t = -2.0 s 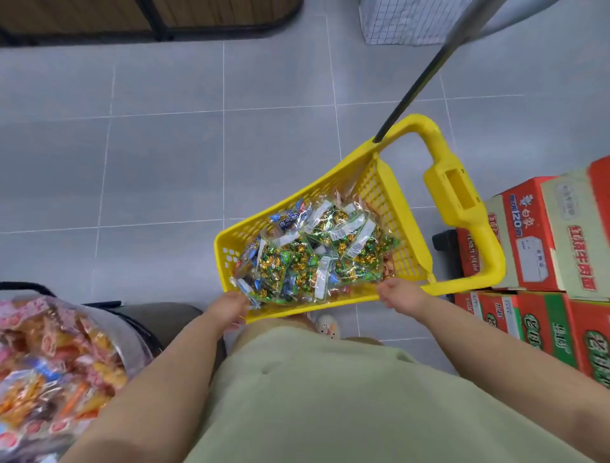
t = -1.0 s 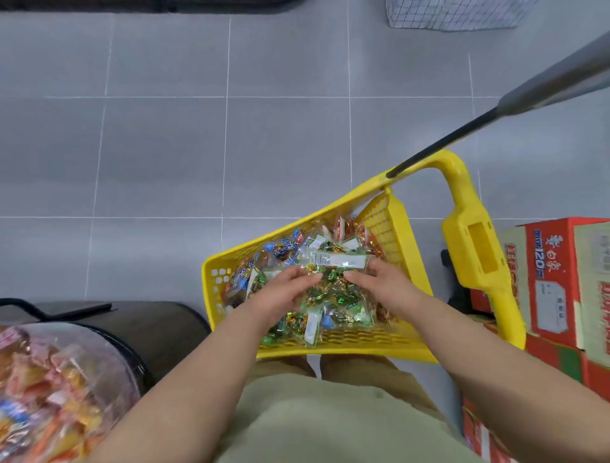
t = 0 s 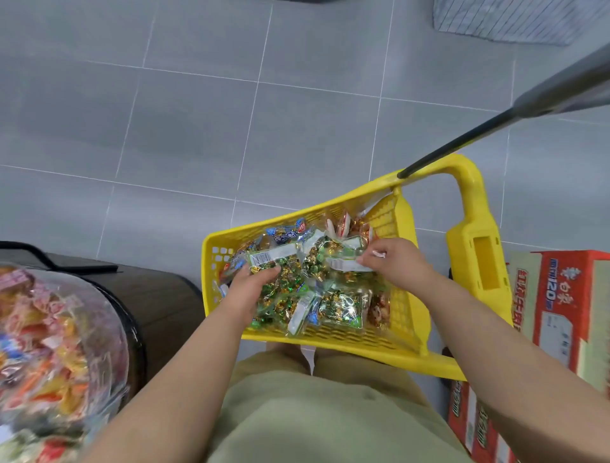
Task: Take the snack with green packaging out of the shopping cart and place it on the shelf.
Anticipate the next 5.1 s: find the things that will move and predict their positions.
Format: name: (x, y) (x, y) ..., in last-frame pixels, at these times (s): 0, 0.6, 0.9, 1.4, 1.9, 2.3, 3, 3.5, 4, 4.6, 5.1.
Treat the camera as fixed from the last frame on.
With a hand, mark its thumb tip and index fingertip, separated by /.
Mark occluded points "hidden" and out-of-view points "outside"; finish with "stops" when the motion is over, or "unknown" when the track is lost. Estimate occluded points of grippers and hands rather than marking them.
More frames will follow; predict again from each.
green snack packet: (276, 270) (288, 294) (282, 299) (232, 316) hidden hidden hidden hidden hidden hidden hidden
green snack packet: (347, 270) (302, 288) (288, 292) (240, 306) (90, 438) outside outside outside outside outside outside
green snack packet: (322, 252) (325, 254) (326, 256) (310, 256) outside outside outside outside outside outside outside
left hand: (280, 262)/(250, 256) (278, 262)/(273, 258) (284, 275)/(258, 274) (219, 301)/(228, 306) outside outside outside outside outside outside outside
right hand: (354, 256)/(359, 263) (305, 257)/(310, 248) (329, 243)/(337, 232) (325, 254)/(328, 253) (105, 443)/outside outside outside outside outside outside outside

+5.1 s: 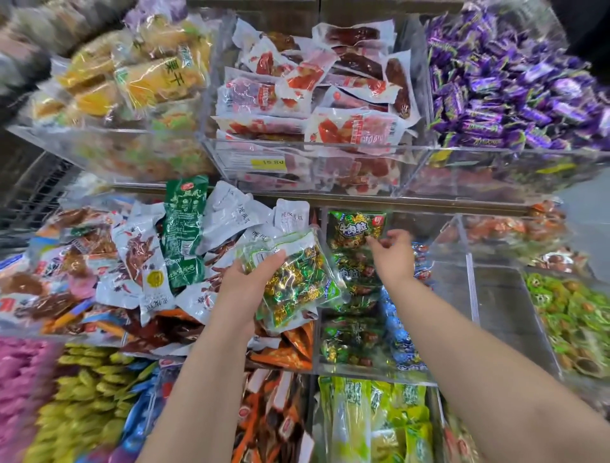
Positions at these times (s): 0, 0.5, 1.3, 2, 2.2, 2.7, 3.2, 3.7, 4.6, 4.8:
green snack packet: hidden hidden (279, 280) (290, 282) (289, 279) (292, 277) (292, 276) (322, 267) (366, 240) (356, 257)
green snack packet: (292, 278) (317, 275) (359, 255) (359, 245) (355, 239) (353, 237) (353, 233) stops
left hand: (281, 246)/(243, 250) (313, 243)/(264, 244) (275, 259)/(231, 258) (284, 260)/(243, 259) (285, 259)/(246, 257) (284, 256)/(258, 249) (284, 255)/(255, 248) (299, 257)/(276, 253) (330, 282)/(298, 227) (329, 281)/(298, 227)
right hand: (366, 236)/(384, 234) (337, 275)/(336, 260) (354, 267)/(380, 245) (355, 256)/(407, 228) (349, 251)/(382, 222) (331, 250)/(381, 217) (330, 249)/(384, 217) (376, 261)/(383, 234) (389, 240)/(401, 240) (376, 253)/(384, 248)

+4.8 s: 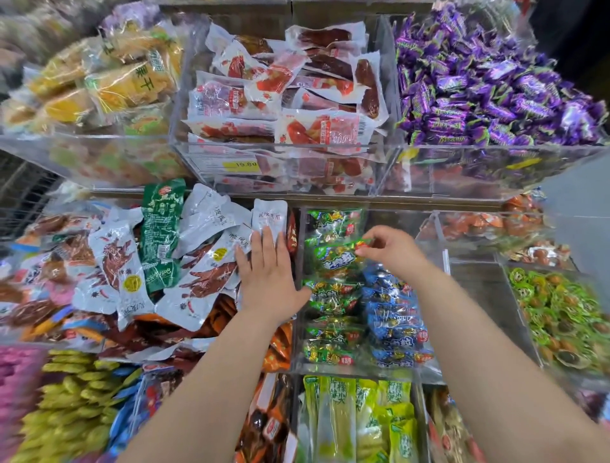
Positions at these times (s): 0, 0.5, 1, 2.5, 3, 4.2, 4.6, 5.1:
left hand: (309, 280)/(276, 227) (307, 281)/(277, 227) (308, 279)/(277, 227) (315, 285)/(298, 243) outside outside outside outside
right hand: (355, 251)/(363, 246) (324, 267)/(357, 234) (327, 257)/(364, 227) (364, 260)/(388, 244) outside outside outside outside

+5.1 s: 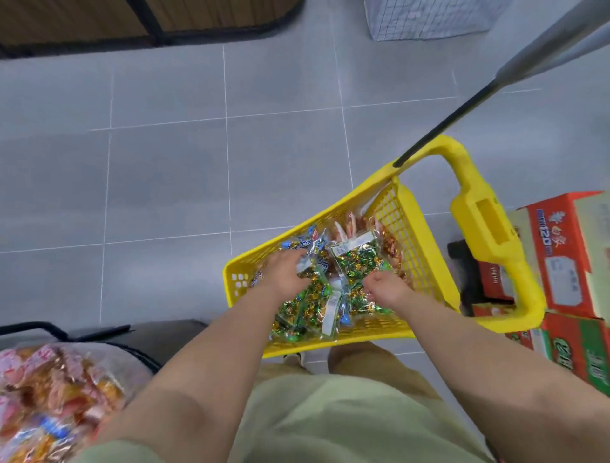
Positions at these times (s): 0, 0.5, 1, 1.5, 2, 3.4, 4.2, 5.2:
green snack packet: (300, 282) (295, 281) (290, 255) (306, 253) (300, 260) (207, 346) outside hidden
green snack packet: (358, 257) (357, 255) (357, 256) (328, 242) (309, 252) (205, 352) outside outside
green snack packet: (366, 298) (366, 298) (366, 298) (366, 298) (369, 297) (260, 307) outside outside
left hand: (308, 279)/(302, 250) (304, 274)/(301, 271) (272, 243)/(275, 246) (290, 226)/(301, 230) (303, 248)/(275, 248) (197, 353)/(174, 354) outside outside
right hand: (369, 283)/(364, 290) (373, 250)/(377, 237) (362, 254)/(372, 249) (330, 239)/(329, 229) (361, 268)/(369, 258) (254, 315)/(290, 274) outside outside

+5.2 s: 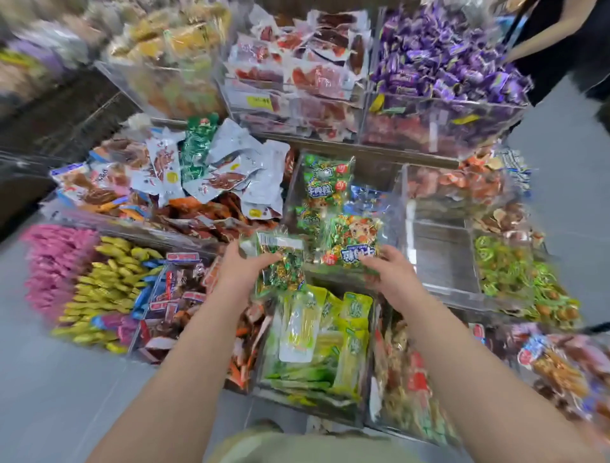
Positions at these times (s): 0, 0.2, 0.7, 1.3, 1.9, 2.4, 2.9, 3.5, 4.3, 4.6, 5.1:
green snack packet: (280, 262) (276, 237) (258, 181) (259, 189) (261, 183) (263, 180) (288, 176) (323, 168) (319, 186) (320, 178) (322, 191)
green snack packet: (350, 242) (354, 205) (310, 171) (337, 189) (305, 176) (321, 165) stops
left hand: (281, 252)/(237, 237) (277, 227)/(238, 206) (262, 173)/(233, 156) (264, 184)/(240, 171) (263, 176)/(245, 174) (266, 175)/(244, 170) (286, 161)/(270, 175) (278, 171)/(268, 180) (275, 177)/(263, 177) (281, 183)/(273, 180) (284, 179)/(271, 188)
right hand: (356, 260)/(370, 250) (359, 221)/(375, 208) (309, 195)/(309, 171) (338, 217)/(375, 207) (315, 215)/(321, 175) (313, 211)/(324, 168) (331, 208)/(343, 170) (334, 197)/(340, 185) (310, 207)/(354, 180) (309, 192)/(363, 175) (307, 207)/(355, 182)

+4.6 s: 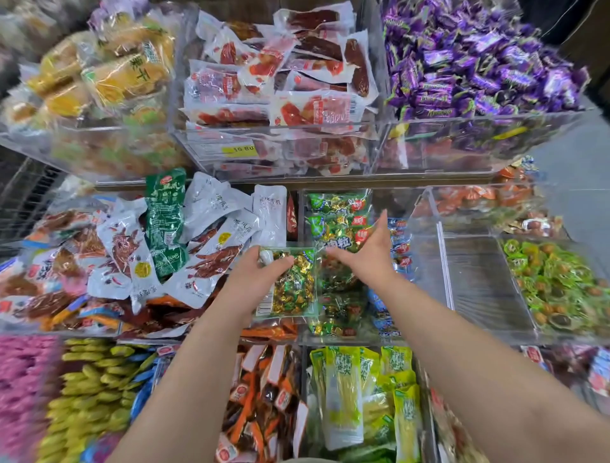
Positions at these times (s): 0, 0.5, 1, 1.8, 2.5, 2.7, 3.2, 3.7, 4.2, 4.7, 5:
green snack packet: (288, 282) (301, 277) (349, 279) (374, 274) (356, 276) (343, 275) stops
green snack packet: (338, 235) (342, 250) (349, 251) stops
left hand: (292, 253)/(277, 244) (296, 251)/(274, 251) (320, 257)/(333, 277) (327, 263)/(336, 242) (343, 279)/(327, 262) (324, 275)/(322, 233) (342, 295)/(347, 223) (346, 290)/(346, 214) (342, 277)/(350, 200) (365, 269)/(354, 201) (389, 365)/(395, 373)
right hand: (323, 246)/(379, 208) (324, 265)/(369, 216) (358, 279)/(360, 265) (384, 287)/(393, 266) (357, 291)/(386, 241) (345, 291)/(363, 264) (367, 217)/(365, 214) (368, 199)/(364, 214) (375, 218)/(369, 223) (420, 270)/(416, 270) (474, 380)/(475, 386)

